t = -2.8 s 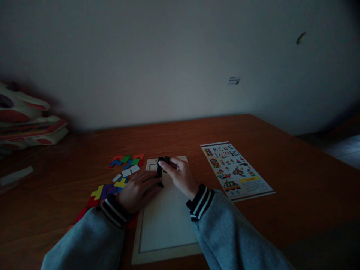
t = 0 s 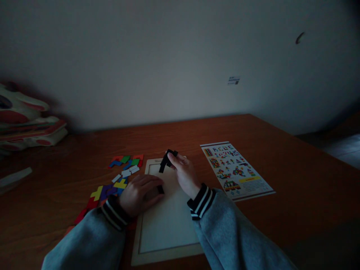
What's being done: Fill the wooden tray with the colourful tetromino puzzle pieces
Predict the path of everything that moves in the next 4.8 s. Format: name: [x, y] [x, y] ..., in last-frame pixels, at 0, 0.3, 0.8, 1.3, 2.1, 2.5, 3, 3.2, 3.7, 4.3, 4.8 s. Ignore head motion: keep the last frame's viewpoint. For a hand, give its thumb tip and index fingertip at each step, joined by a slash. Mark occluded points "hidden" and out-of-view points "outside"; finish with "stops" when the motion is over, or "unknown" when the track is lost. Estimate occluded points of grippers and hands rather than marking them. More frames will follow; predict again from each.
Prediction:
bunch of black bar pieces: [168, 158] [164, 161] [159, 167] [167, 161] [161, 177] [162, 169] [160, 167] [158, 168] [154, 190] [152, 196] [152, 188]
black bar piece: [160, 188] [161, 189] [161, 190] [161, 190] [157, 179] [155, 183] [153, 188] [151, 192] [140, 180] [129, 169] [128, 168]
left hand: [161, 194]/[163, 184] [160, 189]/[161, 181] [156, 182]/[157, 180] [163, 200]/[165, 185] [158, 184]/[157, 174] [157, 180]/[151, 166] [157, 181]/[157, 174] [156, 181]/[160, 176] [157, 181]/[159, 176] [131, 169]/[130, 163] [153, 194]/[156, 184]
right hand: [169, 155]/[166, 154] [165, 158]/[161, 157] [157, 169]/[154, 171] [167, 158]/[162, 158] [158, 168]/[156, 175] [159, 167]/[155, 167] [159, 167]/[151, 163] [156, 170]/[147, 167] [153, 178]/[146, 164] [155, 209]/[154, 190] [155, 190]/[155, 188]

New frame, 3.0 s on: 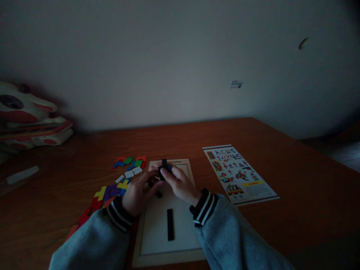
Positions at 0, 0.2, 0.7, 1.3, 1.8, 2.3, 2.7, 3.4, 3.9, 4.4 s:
bunch of black bar pieces: [164, 170] [161, 170] [158, 192] [154, 198] [154, 190] [155, 184] [126, 173] [124, 172] stops
black bar piece: [156, 190] [154, 193] [142, 181] [132, 170] [131, 169] [131, 169] hidden hidden hidden hidden
black bar piece: [170, 224] [170, 224] [170, 224] [170, 224] [170, 224] [170, 224] [168, 224] [160, 230] [157, 200] [149, 189]
left hand: [160, 183]/[160, 175] [159, 182]/[162, 178] [159, 182]/[162, 178] [134, 170]/[134, 164] [155, 195]/[158, 185] [151, 185]/[156, 182] [129, 171]/[131, 169] [140, 177]/[142, 172] [150, 188]/[156, 183] [152, 190]/[157, 183]
right hand: [163, 170]/[154, 165] [159, 172]/[150, 169] [157, 180]/[149, 166] [158, 211]/[156, 192] [158, 191]/[158, 189] [160, 198]/[164, 177] [169, 231]/[168, 206] [160, 238]/[153, 218] [154, 210]/[156, 201] [155, 186]/[156, 188]

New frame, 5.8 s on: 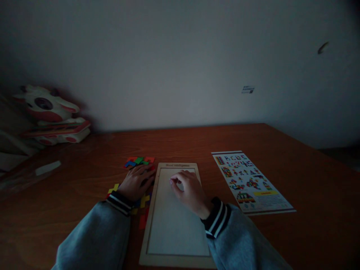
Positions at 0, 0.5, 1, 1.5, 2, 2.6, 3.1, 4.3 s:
red zigzag piece: [151, 172] [151, 172] [151, 173] [153, 174] [164, 182] [168, 181] [167, 177] [166, 171]
left hand: [150, 177]/[155, 171] [151, 177]/[153, 171] [153, 177]/[152, 173] [154, 178]/[157, 167] [161, 185]/[167, 177] [163, 185]/[166, 186] [164, 186]/[167, 181] [163, 185]/[165, 175]
right hand: [171, 181]/[170, 183] [171, 182]/[170, 183] [172, 182]/[171, 184] [172, 181]/[170, 181] [170, 183]/[167, 179] [173, 182]/[169, 180] [170, 187]/[167, 177] [167, 191]/[167, 179]

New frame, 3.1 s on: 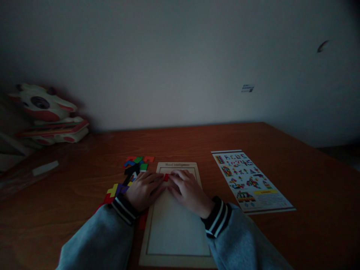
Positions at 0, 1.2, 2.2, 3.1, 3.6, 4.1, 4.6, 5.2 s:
small white piece: hidden hidden hidden hidden [151, 180] [152, 178] [159, 180] [168, 184]
left hand: [164, 186]/[167, 181] [163, 185]/[165, 175] [162, 184]/[165, 176] [147, 179]/[151, 175] [142, 181]/[154, 175] [151, 181]/[155, 176] [151, 176]/[154, 175] [164, 188]/[169, 186]
right hand: [170, 187]/[167, 177] [167, 191]/[166, 179] [166, 192]/[164, 176] [166, 196]/[167, 179] [167, 200]/[167, 179] [172, 205]/[169, 181] [171, 192]/[170, 180] [169, 189]/[166, 185]

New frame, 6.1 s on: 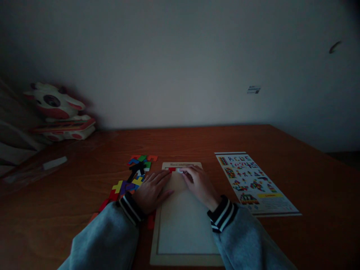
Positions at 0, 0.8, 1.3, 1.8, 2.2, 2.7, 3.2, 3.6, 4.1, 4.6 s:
right hand: [184, 174]/[179, 171] [182, 178]/[175, 165] [178, 183]/[175, 166] [177, 184]/[174, 170] [178, 181]/[174, 171] [179, 180]/[175, 177] [179, 180]/[175, 172] [177, 184]/[174, 167] stops

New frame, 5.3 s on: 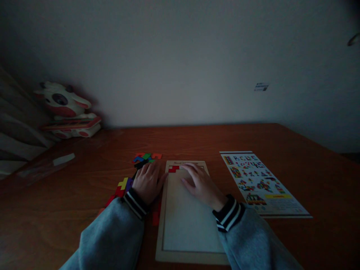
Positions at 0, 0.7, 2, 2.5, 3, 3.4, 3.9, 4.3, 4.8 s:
wooden puzzle tray: [188, 209] [188, 209] [194, 203] stops
black bar piece: hidden [158, 185] [162, 173] stops
red zigzag piece: hidden hidden [162, 185] [170, 185] [180, 184] [188, 175] [191, 171] stops
left hand: [167, 174]/[163, 165] [163, 185]/[163, 181] [160, 187]/[167, 180] [165, 183]/[172, 178] [176, 189]/[177, 187] [176, 188]/[177, 179] [175, 188]/[176, 183] stops
right hand: [183, 179]/[179, 166] [184, 176]/[181, 165] [187, 178]/[188, 161] [187, 177]/[187, 162] [184, 187]/[178, 187] [187, 176]/[183, 176] [197, 171]/[190, 169] [191, 174]/[190, 167] [191, 173]/[191, 173]

